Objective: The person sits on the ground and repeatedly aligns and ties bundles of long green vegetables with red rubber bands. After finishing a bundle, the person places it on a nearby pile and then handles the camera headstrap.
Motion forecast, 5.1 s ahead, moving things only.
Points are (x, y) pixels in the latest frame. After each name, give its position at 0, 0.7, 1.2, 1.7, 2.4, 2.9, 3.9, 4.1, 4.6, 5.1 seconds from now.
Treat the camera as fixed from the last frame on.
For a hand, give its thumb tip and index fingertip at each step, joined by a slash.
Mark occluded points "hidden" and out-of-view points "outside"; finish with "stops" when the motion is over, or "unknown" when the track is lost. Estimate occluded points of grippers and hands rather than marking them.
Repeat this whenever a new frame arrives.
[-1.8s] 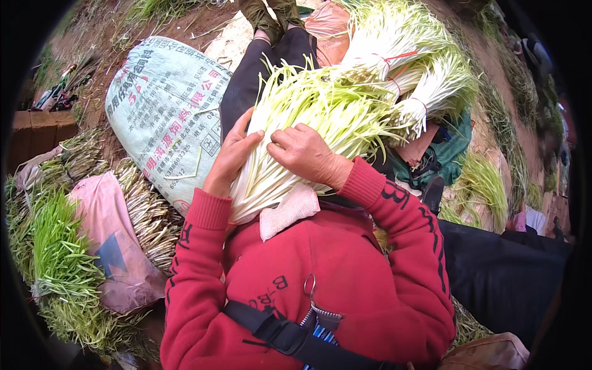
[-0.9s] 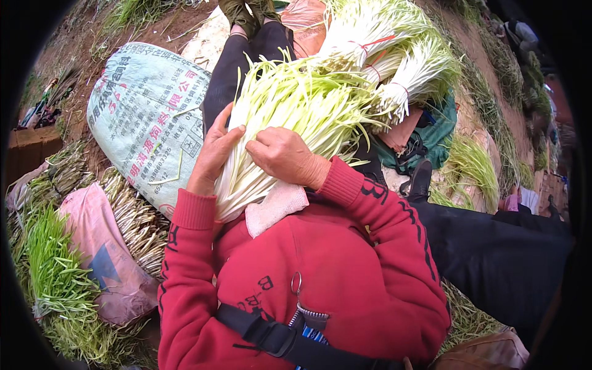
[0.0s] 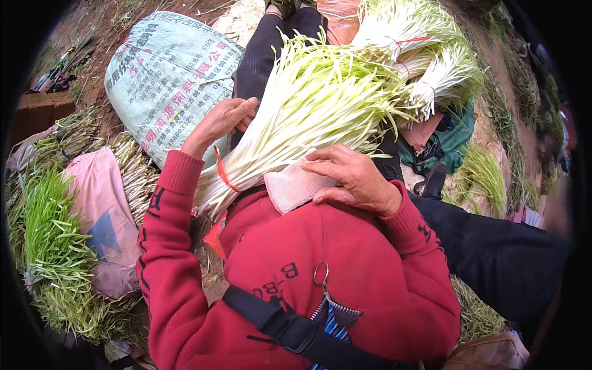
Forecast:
bundle of yellow-green chives with red tie: (303, 116) (309, 118) (311, 119) (307, 112) (309, 119) (357, 121) (252, 46) (293, 51) (287, 76) (272, 80)
small pink wiping cloth: (296, 186) (288, 199) (344, 173) (279, 154) (355, 115) hidden hidden hidden (289, 145) (316, 92)
left hand: (256, 100)/(254, 117) (267, 128)/(266, 118) (269, 121)/(267, 115) (268, 119)/(265, 112) (262, 110)/(270, 118) (299, 138)/(291, 125) (241, 169)/(188, 101) (273, 95)/(228, 50) (273, 84)/(239, 56) (228, 82)/(215, 62)
right hand: (314, 197)/(306, 165) (288, 222)/(274, 199) (354, 175)/(339, 166) (289, 157)/(278, 146) (365, 122)/(357, 110) (372, 153)/(369, 137) (336, 35)/(328, 25) (356, 104)/(349, 97) (317, 148)/(301, 137) (331, 94)/(321, 87)

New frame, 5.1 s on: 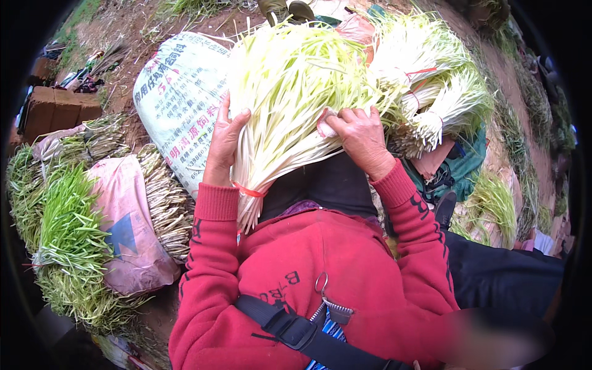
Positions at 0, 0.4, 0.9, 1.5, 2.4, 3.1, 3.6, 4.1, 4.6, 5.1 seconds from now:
bundle of yellow-green chives with red tie: (289, 111) (285, 103) (290, 103) (293, 112) (306, 117) (300, 118) (294, 114) (295, 113) (299, 114) (306, 115)
small pink wiping cloth: (327, 125) (415, 138) (298, 127) (403, 106) (329, 142) (331, 142) (331, 141) (329, 125) (339, 105) (414, 105)
left hand: (249, 112)/(238, 91) (240, 110)/(238, 95) (261, 120)/(237, 85) (263, 119)/(242, 87) (303, 111)/(310, 101) (312, 112)/(312, 108) (175, 33)/(174, 19) (275, 146)/(258, 115) (269, 144)/(255, 115) (286, 144)/(294, 130)
right hand: (341, 126)/(333, 119) (423, 144)/(418, 135) (308, 126)/(301, 119) (409, 114)/(402, 105) (340, 150)/(328, 136) (343, 150)/(334, 135) (343, 149)/(333, 135) (338, 134)/(324, 123) (345, 102)/(338, 97) (426, 115)/(417, 102)

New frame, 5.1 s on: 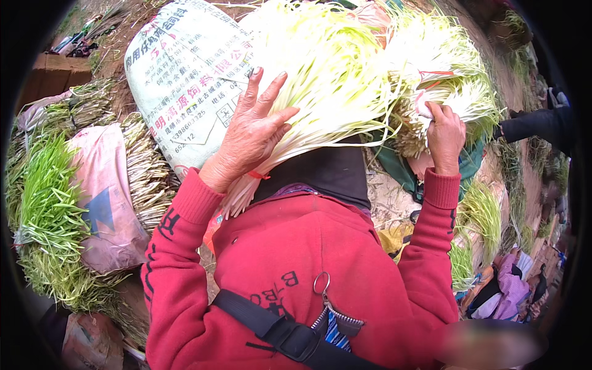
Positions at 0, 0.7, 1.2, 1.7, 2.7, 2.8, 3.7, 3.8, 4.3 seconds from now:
bundle of yellow-green chives with red tie: (310, 97) (314, 97) (307, 93) (316, 89) (331, 105) (332, 107) (333, 111) (327, 105) (291, 86)
small pink wiping cloth: (425, 106) (306, 122) (312, 128) (311, 132) (344, 178) (336, 183) (309, 173) (306, 186) (321, 168)
left hand: (284, 126)/(295, 112) (279, 146)/(275, 145) (230, 114)/(222, 116) (298, 86)/(292, 79) (313, 127)/(302, 97) (319, 136)/(308, 101) (305, 126)/(309, 96) (296, 130)/(295, 90) (269, 99)/(238, 62)
right hand: (434, 119)/(428, 104) (321, 126)/(312, 111) (322, 133)/(313, 122) (322, 137)/(313, 126) (357, 182)/(346, 174) (351, 187)/(337, 179) (323, 182)/(317, 171) (319, 189)/(317, 179) (325, 167)/(330, 161)

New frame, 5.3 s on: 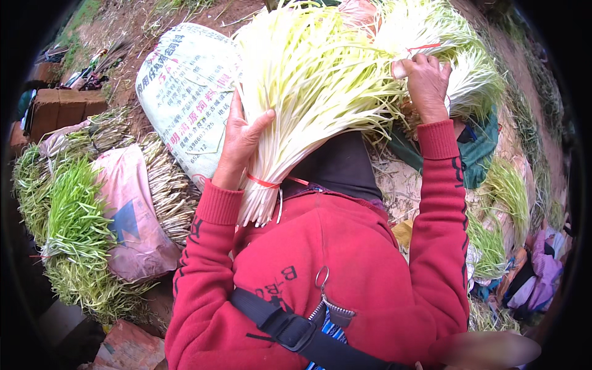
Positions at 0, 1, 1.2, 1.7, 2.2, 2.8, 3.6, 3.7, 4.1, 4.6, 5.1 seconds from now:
bundle of yellow-green chives with red tie: (296, 102) (309, 102) (312, 104) (305, 103) (300, 98) (300, 98) (324, 81) (330, 93) (302, 79) (299, 84) (300, 90)
small pink wiping cloth: (401, 69) (378, 89) (382, 89) (295, 134) (303, 135) (373, 87) (342, 140) (350, 142) (345, 125) (302, 145) (306, 143)
left hand: (276, 111)/(250, 80) (286, 134)/(304, 125) (284, 138)/(289, 131) (253, 171)/(257, 166) (219, 143)/(224, 143) (242, 100)/(245, 104) (283, 108)/(287, 98) (287, 110)/(299, 112) (271, 107)/(261, 79) (275, 110)/(260, 89) (283, 109)/(252, 76)
right hand: (403, 70)/(400, 63) (392, 97)/(381, 84) (396, 98)/(384, 85) (312, 132)/(296, 119) (311, 138)/(299, 128) (383, 93)/(373, 82) (349, 141)/(342, 122) (350, 139)/(343, 125) (345, 124)/(333, 113) (307, 138)/(308, 129) (315, 134)/(316, 128)

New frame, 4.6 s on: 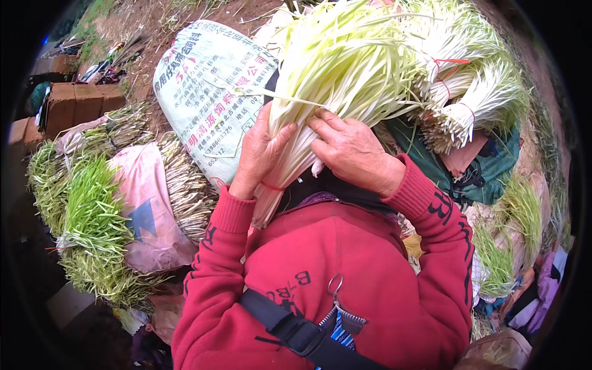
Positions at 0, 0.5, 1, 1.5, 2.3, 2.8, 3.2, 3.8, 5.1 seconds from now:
bundle of yellow-green chives with red tie: (319, 97) (320, 103) (314, 105) (322, 110) (325, 114) (320, 116) (311, 118) (306, 122) (330, 94)
small pink wiping cloth: (319, 165) (324, 161) (329, 164) (329, 170) (326, 167) (327, 166) (326, 166) (327, 164) (505, 322)
left hand: (293, 125)/(278, 101) (301, 125)/(270, 86) (283, 125)/(277, 86) (292, 140)/(298, 133) (294, 137)/(292, 134) (282, 167)/(277, 162) (280, 185)/(276, 182) (218, 191)/(218, 195) (248, 129)/(255, 126)
right hand: (324, 158)/(326, 148) (333, 152)/(335, 146) (335, 155)/(339, 150) (334, 164)/(340, 159) (332, 159)/(338, 157) (333, 157)/(338, 156) (333, 156)/(339, 155) (336, 152)/(335, 151) (506, 327)/(507, 325)

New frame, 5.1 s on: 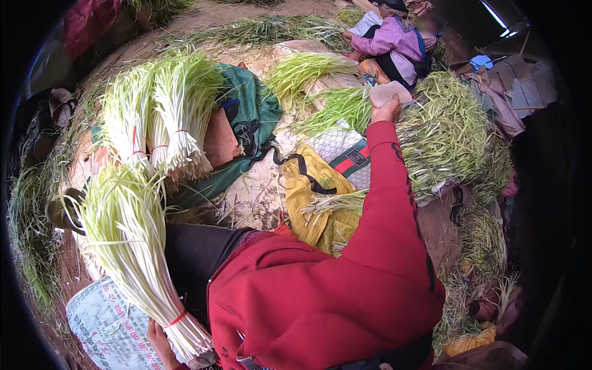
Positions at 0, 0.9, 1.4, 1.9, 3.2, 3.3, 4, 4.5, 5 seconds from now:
bundle of yellow-green chives with red tie: (134, 254) (119, 279) (114, 281) (114, 280) (127, 278) (128, 279) (131, 278) (136, 274) (136, 273)
small pink wiping cloth: (389, 94) (157, 256) (128, 195) (144, 296) (168, 304) (167, 295) (257, 94) (192, 150) (192, 157)
left hand: (156, 323)/(156, 317) (146, 294)/(113, 295) (142, 297)/(117, 299) (137, 300)/(116, 300) (159, 300)/(135, 285) (157, 301)/(134, 291) (168, 306)/(160, 306) (164, 307)/(162, 307) (170, 312)/(168, 313)
right hand: (394, 93)/(395, 90) (166, 247)/(151, 257) (126, 186)/(124, 188) (150, 300)/(145, 302) (164, 304)/(157, 300) (163, 291)/(156, 290) (253, 99)/(248, 90) (192, 157)/(182, 136) (194, 162)/(183, 144)

